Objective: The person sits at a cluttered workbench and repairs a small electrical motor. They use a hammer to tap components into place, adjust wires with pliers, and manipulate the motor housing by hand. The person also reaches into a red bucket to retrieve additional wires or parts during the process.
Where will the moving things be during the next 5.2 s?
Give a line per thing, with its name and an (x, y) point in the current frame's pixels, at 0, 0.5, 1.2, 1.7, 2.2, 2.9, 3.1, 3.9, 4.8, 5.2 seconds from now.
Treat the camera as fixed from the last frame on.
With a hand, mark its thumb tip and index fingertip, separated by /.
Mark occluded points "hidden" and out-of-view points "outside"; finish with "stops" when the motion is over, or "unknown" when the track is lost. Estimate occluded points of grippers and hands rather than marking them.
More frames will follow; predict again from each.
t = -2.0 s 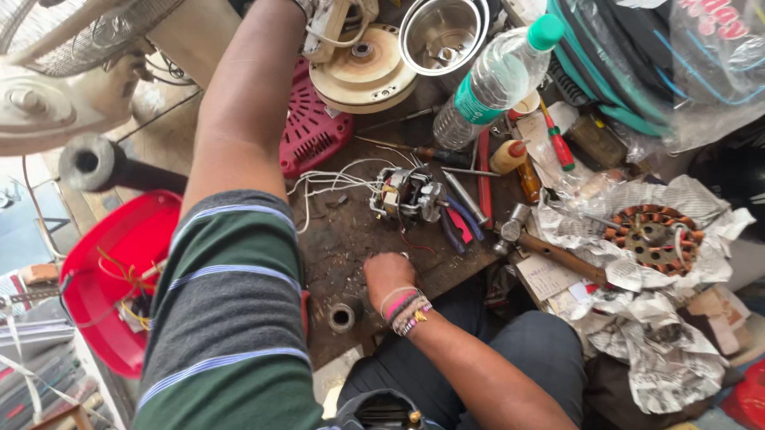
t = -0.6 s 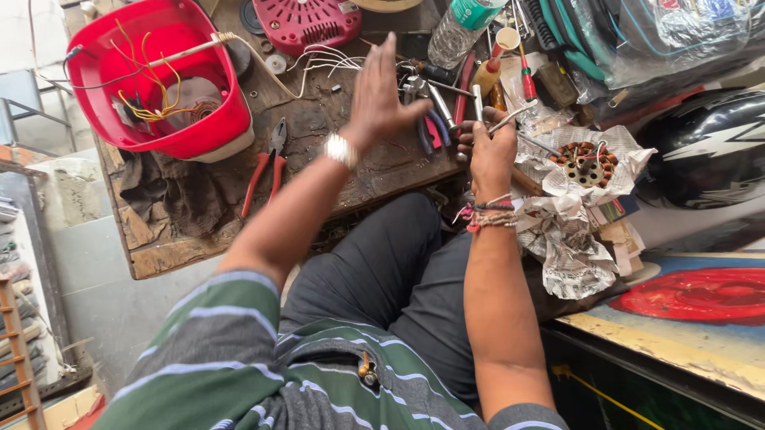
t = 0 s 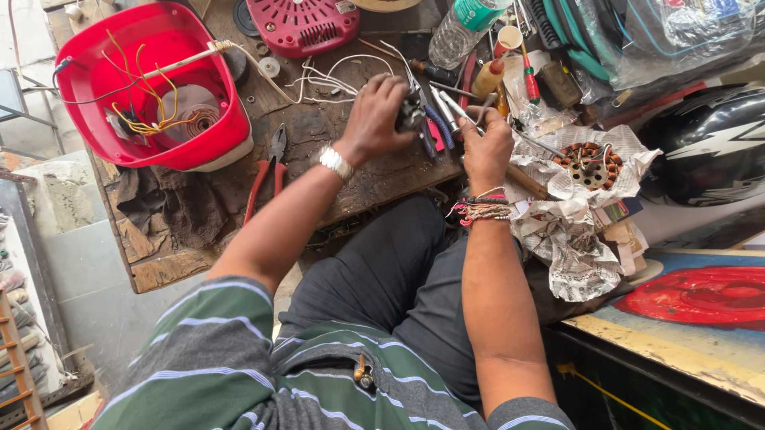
steel T-handle socket wrench: (463, 115) (441, 129) (436, 129) (435, 131) (435, 142) stops
left hand: (414, 133)/(406, 87) (406, 147)/(400, 79) (410, 146)/(403, 88) (409, 144)/(403, 95) (405, 148)/(403, 100) (408, 148)/(403, 100) stops
right hand: (463, 117)/(471, 110) (445, 135)/(448, 125) (446, 136)/(446, 125) (443, 143)/(454, 122) (448, 153)/(474, 119) (437, 152)/(453, 135) (441, 143)/(463, 126) (443, 134)/(450, 129) (438, 141)/(448, 132) (437, 155)/(445, 125)

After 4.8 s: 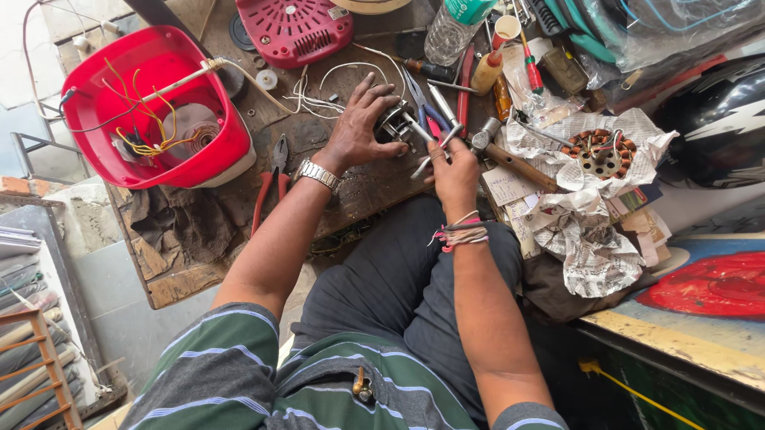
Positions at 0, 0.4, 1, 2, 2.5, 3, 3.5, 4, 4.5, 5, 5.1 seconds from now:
right hand: (430, 141)/(440, 131) (430, 155)/(436, 125) (436, 144)/(472, 119) (435, 159)/(444, 141) (429, 168)/(447, 126) (432, 146)/(438, 138) (438, 150)/(440, 131) (433, 163)/(444, 141) (425, 167)/(459, 125) (430, 151)/(438, 146) (433, 145)/(426, 147)

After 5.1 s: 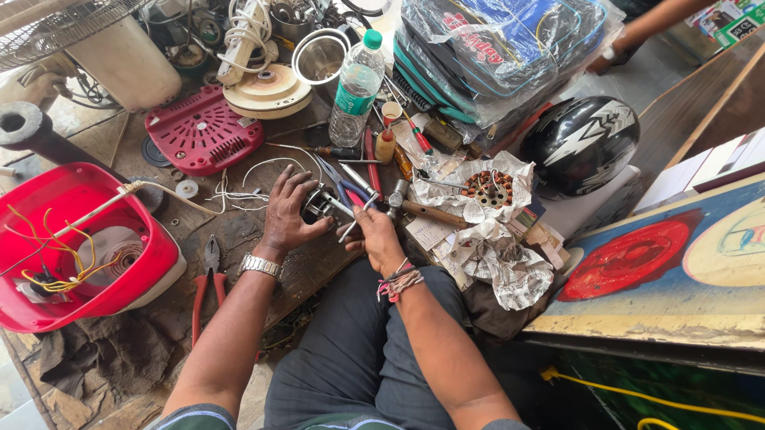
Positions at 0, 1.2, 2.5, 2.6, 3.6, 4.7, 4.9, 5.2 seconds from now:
right hand: (353, 208)/(349, 211) (363, 214)/(365, 206) (353, 233)/(365, 188) (350, 233)/(355, 194) (359, 232)/(374, 180) (354, 236)/(361, 190) (352, 231)/(353, 196) (348, 222)/(361, 208)

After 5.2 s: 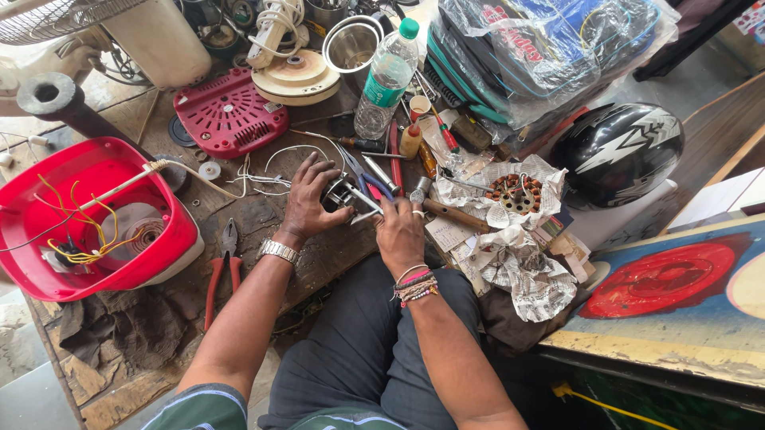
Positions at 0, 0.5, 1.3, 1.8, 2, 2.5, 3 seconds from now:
right hand: (369, 214)/(384, 200) (378, 225)/(394, 185) (381, 208)/(406, 186) (375, 216)/(381, 186) (378, 216)/(382, 197) (373, 215)/(398, 187) (378, 209)/(384, 196)

